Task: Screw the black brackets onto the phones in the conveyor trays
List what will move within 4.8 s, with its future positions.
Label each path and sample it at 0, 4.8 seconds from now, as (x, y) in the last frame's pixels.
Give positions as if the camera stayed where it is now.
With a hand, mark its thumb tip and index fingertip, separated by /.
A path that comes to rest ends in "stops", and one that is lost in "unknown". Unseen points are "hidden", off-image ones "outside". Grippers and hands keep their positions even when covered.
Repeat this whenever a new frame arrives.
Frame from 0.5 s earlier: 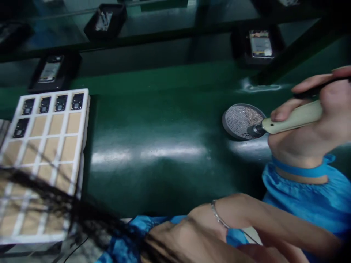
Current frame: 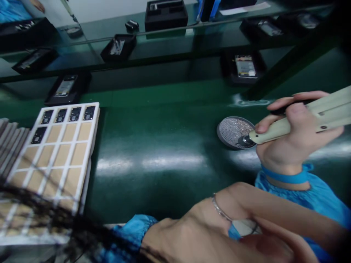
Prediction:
pale green electric screwdriver: (299, 121) (255, 123)
black phone bracket: (38, 135) (190, 150)
right hand: (294, 106)/(287, 99) (274, 142)/(234, 137)

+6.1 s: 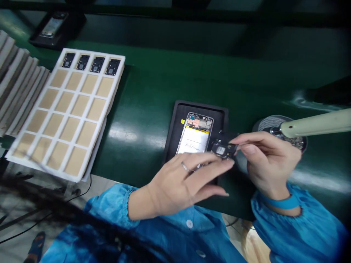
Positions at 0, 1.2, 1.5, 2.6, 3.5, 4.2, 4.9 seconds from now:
black phone bracket: (223, 147) (205, 153) (204, 155) (202, 155) (200, 161) (204, 157) (202, 157)
left hand: (227, 200)/(250, 167) (201, 162)/(191, 148) (195, 157)/(191, 160) (195, 177)/(194, 161) (191, 188)/(196, 177) (189, 171)/(191, 161) (191, 161)/(191, 165)
right hand: (239, 143)/(232, 143) (214, 160)/(209, 141) (211, 160)/(203, 147) (212, 160)/(198, 145) (209, 166)/(196, 151) (214, 160)/(200, 147) (212, 164)/(199, 150)

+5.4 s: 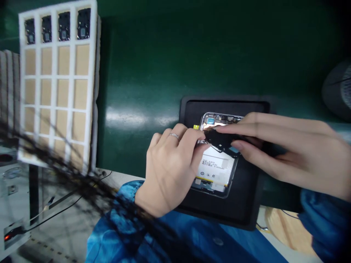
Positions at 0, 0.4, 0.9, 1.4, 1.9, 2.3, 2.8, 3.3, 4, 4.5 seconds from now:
black phone bracket: (222, 142) (222, 142) (222, 139) (225, 132) (222, 135) (222, 132) (224, 127) (225, 123) stops
left hand: (203, 140)/(200, 143) (206, 172)/(213, 167) (219, 179)/(217, 155) (238, 188)/(217, 144) (226, 184)/(213, 150) (228, 179)/(214, 147) (239, 179)/(214, 138) (240, 176)/(213, 135) (237, 174)/(215, 136) (250, 199)/(215, 138)
right hand: (240, 149)/(219, 129) (236, 148)/(216, 127) (240, 146)/(220, 126) (244, 144)/(225, 120) (240, 144)/(219, 122) (241, 139)/(220, 118) (243, 135)/(223, 113) (247, 129)/(226, 108) (245, 131)/(228, 108) (245, 129)/(227, 106)

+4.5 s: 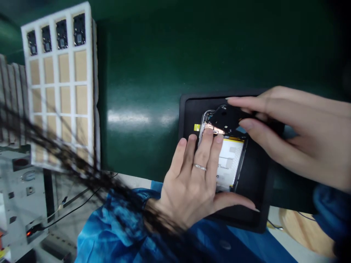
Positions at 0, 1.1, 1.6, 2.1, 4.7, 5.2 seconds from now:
black phone bracket: (229, 120) (226, 126) (227, 125) (226, 125) stops
left hand: (258, 200)/(218, 138) (210, 133)/(219, 117) (212, 129)/(220, 119) (188, 127)/(218, 118) (248, 175)/(243, 144) (241, 172)/(243, 145)
right hand: (250, 127)/(230, 104) (252, 151)/(235, 118) unknown

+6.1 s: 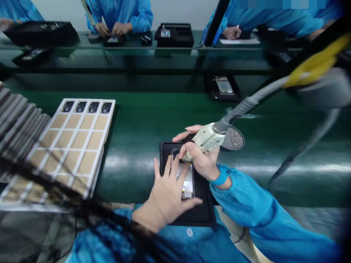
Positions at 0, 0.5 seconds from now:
pale green electric screwdriver: (206, 140) (275, 123)
black phone bracket: (177, 137) (166, 114)
black tray with open phone: (185, 181) (168, 129)
left hand: (201, 204)/(194, 169) (179, 152)/(185, 144)
right hand: (189, 145)/(190, 132) (260, 118)/(252, 110)

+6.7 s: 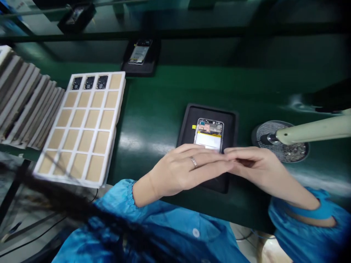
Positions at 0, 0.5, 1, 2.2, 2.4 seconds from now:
black phone bracket: (225, 148) (227, 141) (209, 151) (202, 150) (203, 149)
black tray with open phone: (207, 146) (208, 149) (204, 178) (204, 173) (204, 173)
left hand: (213, 169)/(229, 165) (183, 184)/(198, 188) (172, 218)/(188, 229) (204, 178)/(199, 159) (203, 177)/(199, 159)

